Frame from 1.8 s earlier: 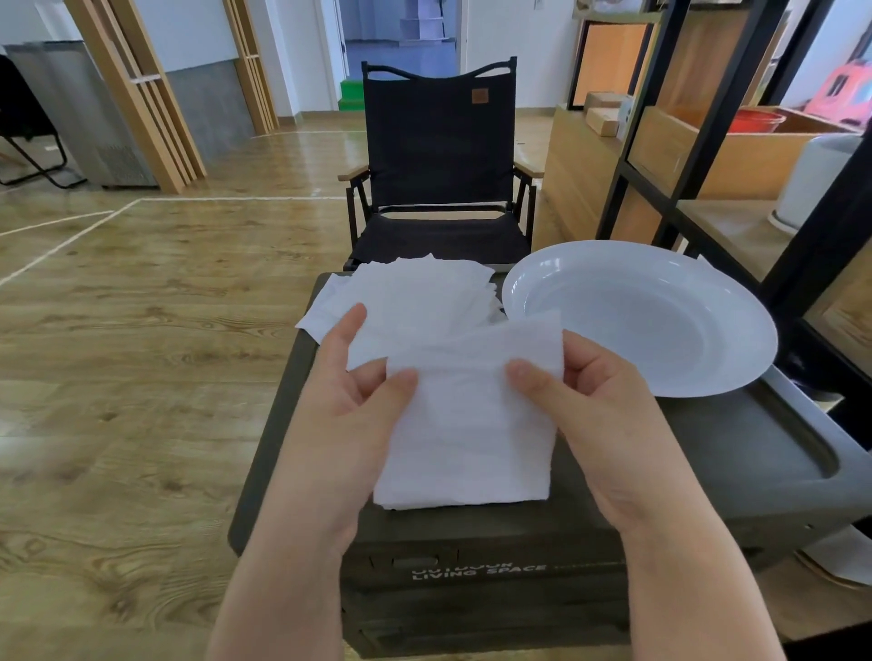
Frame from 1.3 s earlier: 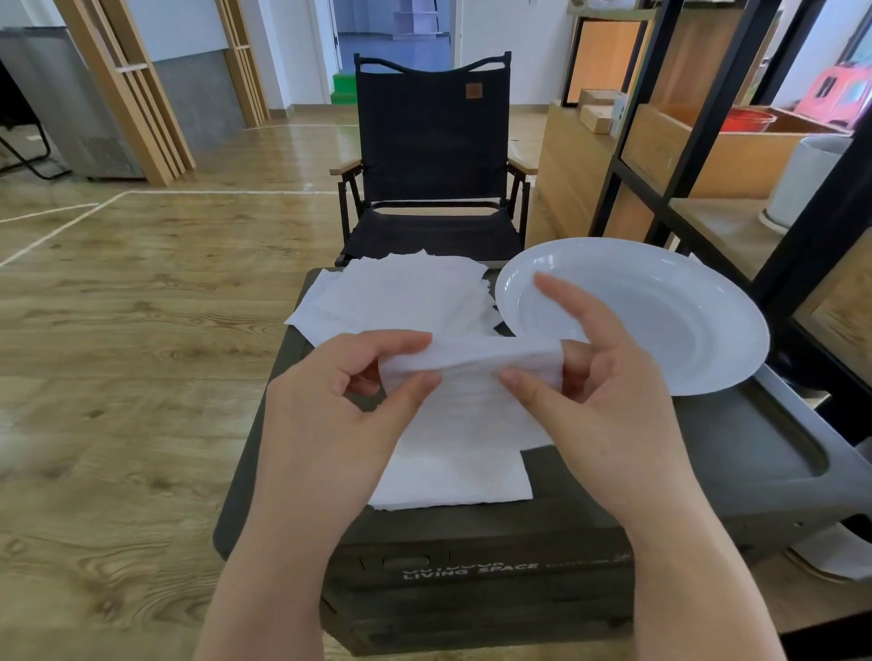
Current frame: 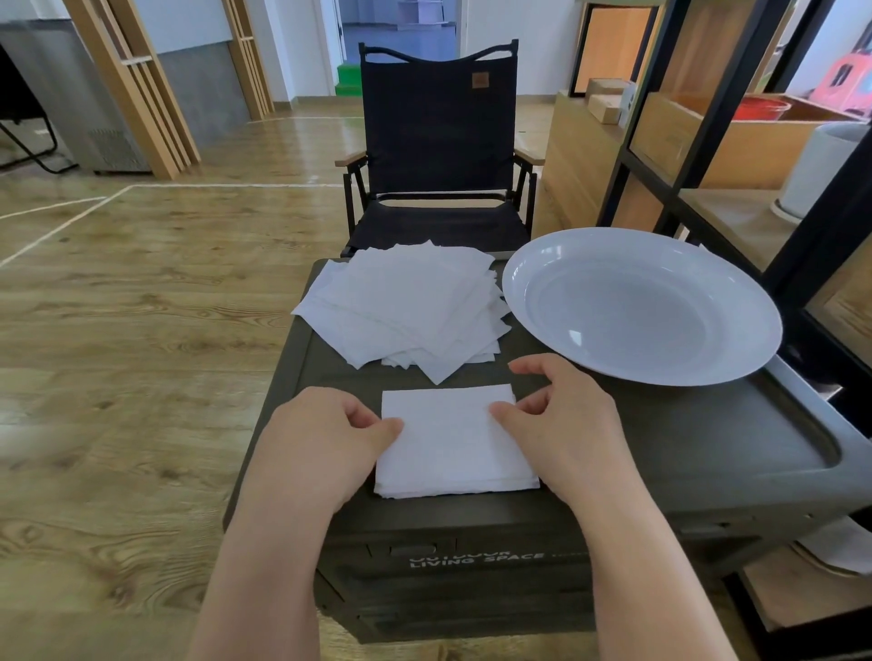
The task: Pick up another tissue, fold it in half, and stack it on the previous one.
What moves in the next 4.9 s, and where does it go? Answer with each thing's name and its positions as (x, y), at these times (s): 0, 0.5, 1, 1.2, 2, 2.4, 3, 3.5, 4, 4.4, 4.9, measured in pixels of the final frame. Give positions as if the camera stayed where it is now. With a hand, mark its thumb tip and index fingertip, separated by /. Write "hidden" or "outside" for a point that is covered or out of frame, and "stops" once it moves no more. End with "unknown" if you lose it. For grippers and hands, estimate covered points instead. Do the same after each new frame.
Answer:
white paper tissue: hidden hidden (435, 289) (441, 292) (476, 381) (470, 403) (454, 414) (452, 436) stops
white paper tissue: hidden hidden hidden hidden hidden hidden hidden hidden hidden (421, 286) (460, 269)
left hand: (397, 410)/(383, 436) (429, 306)/(413, 284) (421, 305)/(417, 316) (411, 277)/(411, 287) (428, 331)/(432, 296) (443, 375)/(448, 366) (396, 369)/(409, 377) (398, 393)/(386, 414) (445, 353)/(435, 300) (434, 318)/(429, 331) (415, 287)/(419, 294)
right hand: (494, 399)/(510, 358) (519, 374)/(526, 354) (519, 368)/(526, 349) (516, 364)/(525, 335) (529, 323)/(571, 278) (496, 380)/(489, 343) (493, 374)/(510, 331) (497, 397)/(517, 344) (500, 382)/(519, 344) (499, 374)/(517, 343) (473, 379)/(502, 307)

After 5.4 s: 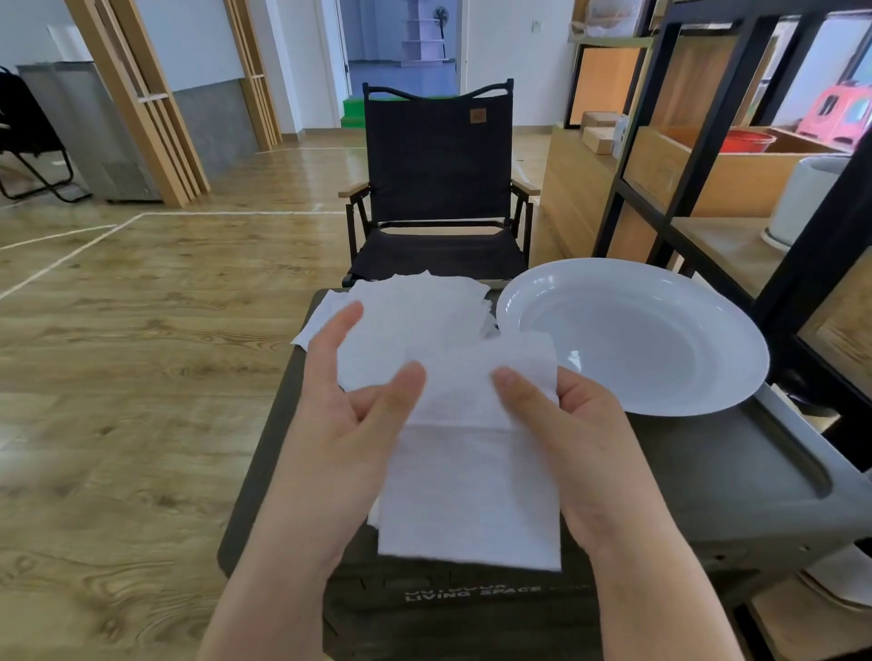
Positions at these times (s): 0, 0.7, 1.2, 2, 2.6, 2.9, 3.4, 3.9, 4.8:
white paper tissue: (467, 450) (455, 432) (454, 456) (454, 486) (454, 486) (454, 486) (454, 486) (454, 486) hidden
white paper tissue: hidden hidden hidden hidden (460, 314) (468, 348) (446, 437) (449, 448) (440, 468)
left hand: (422, 364)/(386, 305) (431, 424)/(435, 410) (399, 397)/(407, 406) (402, 365)/(397, 347) (417, 290)/(418, 310) (388, 326)/(422, 332) (443, 413)/(427, 378) (426, 403)/(421, 401) (385, 432)/(359, 385)
right hand: (497, 375)/(482, 374) (480, 432)/(484, 396) (496, 400)/(485, 404) (489, 417)/(509, 398) (504, 398)/(522, 377) (485, 377)/(498, 337) (471, 396)/(481, 335) (485, 391)/(475, 382) (489, 430)/(501, 378)

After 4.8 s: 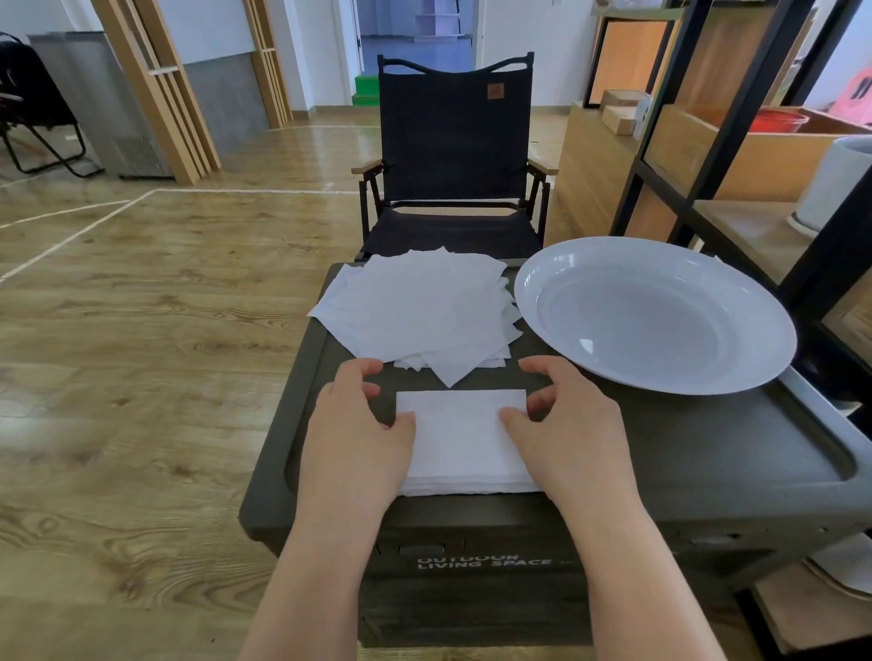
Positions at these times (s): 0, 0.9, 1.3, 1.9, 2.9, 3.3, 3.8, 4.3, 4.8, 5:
white paper tissue: hidden (446, 291) (535, 323) (503, 393) (474, 430) (475, 432) (488, 447) stops
white paper tissue: hidden hidden hidden hidden hidden hidden (448, 304) (484, 324) (514, 386) (525, 374)
left hand: (403, 403)/(378, 356) (417, 305)/(422, 315) (446, 268)/(437, 245) (453, 384)/(441, 352) (412, 383)/(404, 386) (400, 374)/(380, 363) (460, 354)/(451, 348) (449, 355)/(453, 363) (459, 344)/(434, 304) (514, 449)/(472, 320)
right hand: (507, 403)/(520, 352) (510, 376)/(525, 331) (516, 345)/(509, 327) (500, 379)/(511, 321) (508, 401)/(529, 352) (521, 404)/(529, 360) (525, 378)/(537, 351) (494, 397)/(526, 307) (525, 347)/(521, 326) (551, 342)/(546, 318)

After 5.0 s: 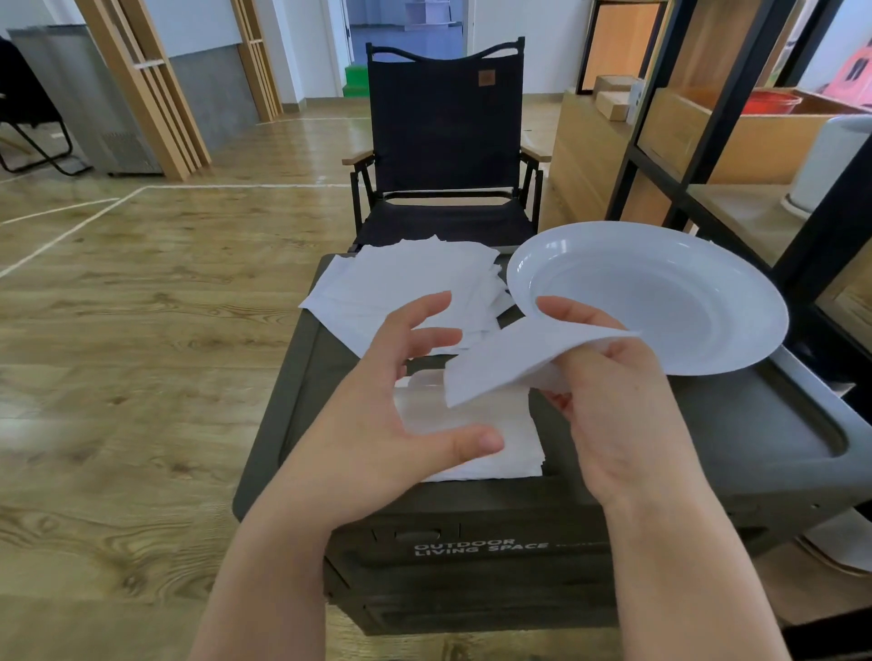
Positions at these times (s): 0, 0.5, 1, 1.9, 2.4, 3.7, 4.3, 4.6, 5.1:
white paper tissue: (515, 357) (455, 388) (463, 364) (463, 417) (456, 417) (456, 417) hidden hidden hidden
white paper tissue: hidden hidden hidden hidden hidden (460, 372) (469, 397) (448, 381) (456, 401)
left hand: (504, 431)/(461, 304) (371, 315)/(379, 306) (436, 382)/(435, 355) (409, 371)/(382, 352) (387, 309)/(390, 281) (428, 317)/(410, 277) (439, 362)/(434, 347) (430, 344)/(426, 333) (404, 342)/(405, 381)
right hand: (541, 324)/(536, 301) (507, 320)/(528, 276) (494, 366)/(489, 336) (493, 389)/(519, 337) (502, 368)/(526, 335) (492, 349)/(526, 258) (504, 353)/(497, 348) (508, 347)/(497, 332) (502, 364)/(523, 319)

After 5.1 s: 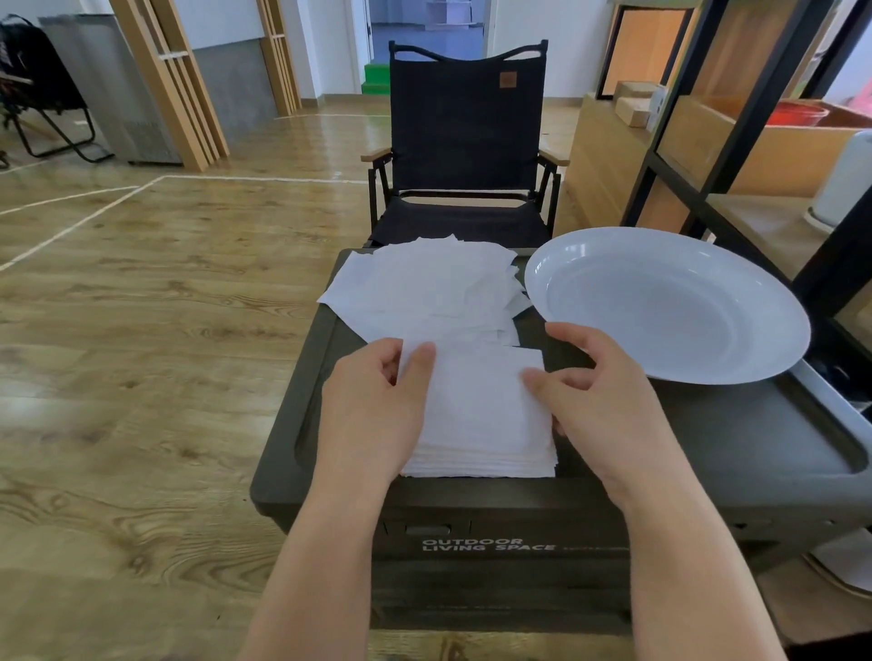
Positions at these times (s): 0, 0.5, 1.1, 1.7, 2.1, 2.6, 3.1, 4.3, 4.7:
white paper tissue: hidden hidden (446, 280) (464, 277) (476, 329) (482, 377) (495, 370) (480, 418) (480, 418)
left hand: (424, 338)/(422, 376) (421, 366)/(404, 388) (454, 311)/(443, 279) (444, 260)/(439, 300) (414, 280)/(395, 247) (463, 355)/(460, 337) (457, 315)/(461, 318) (364, 350)/(386, 301) (370, 321)/(384, 293)
right hand: (520, 364)/(543, 320) (518, 384)/(529, 365) (521, 348)/(533, 330) (504, 343)/(541, 289) (524, 326)/(514, 325) (501, 350)/(508, 313) (523, 334)/(521, 325) (521, 370)/(535, 337) (508, 365)/(524, 328)

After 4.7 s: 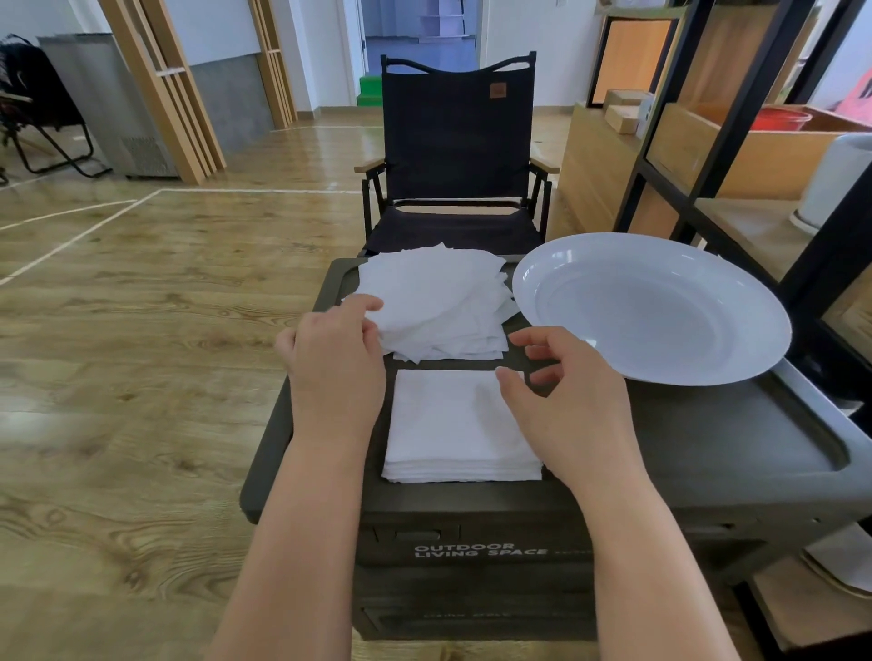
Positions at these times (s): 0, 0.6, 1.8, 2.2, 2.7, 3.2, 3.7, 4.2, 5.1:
white paper tissue: (381, 303) (451, 365) (466, 355) (455, 398) (455, 414) (470, 418) stops
white paper tissue: hidden hidden hidden hidden hidden (374, 306) (378, 309) (481, 334) (492, 343)
left hand: (359, 329)/(372, 301) (373, 248)/(344, 234) (430, 308)/(431, 307) (408, 348)/(405, 360) (416, 370)/(390, 367) (390, 355)/(393, 295) (391, 330)/(396, 332) (443, 327)/(453, 328) (463, 333)/(442, 245)
right hand: (493, 370)/(508, 333) (474, 338)/(462, 342) (521, 339)/(507, 326) (505, 369)/(510, 384) (501, 390)/(523, 406) (513, 365)/(534, 373) (551, 342)/(563, 353) (460, 371)/(476, 288) (557, 317)/(605, 224)

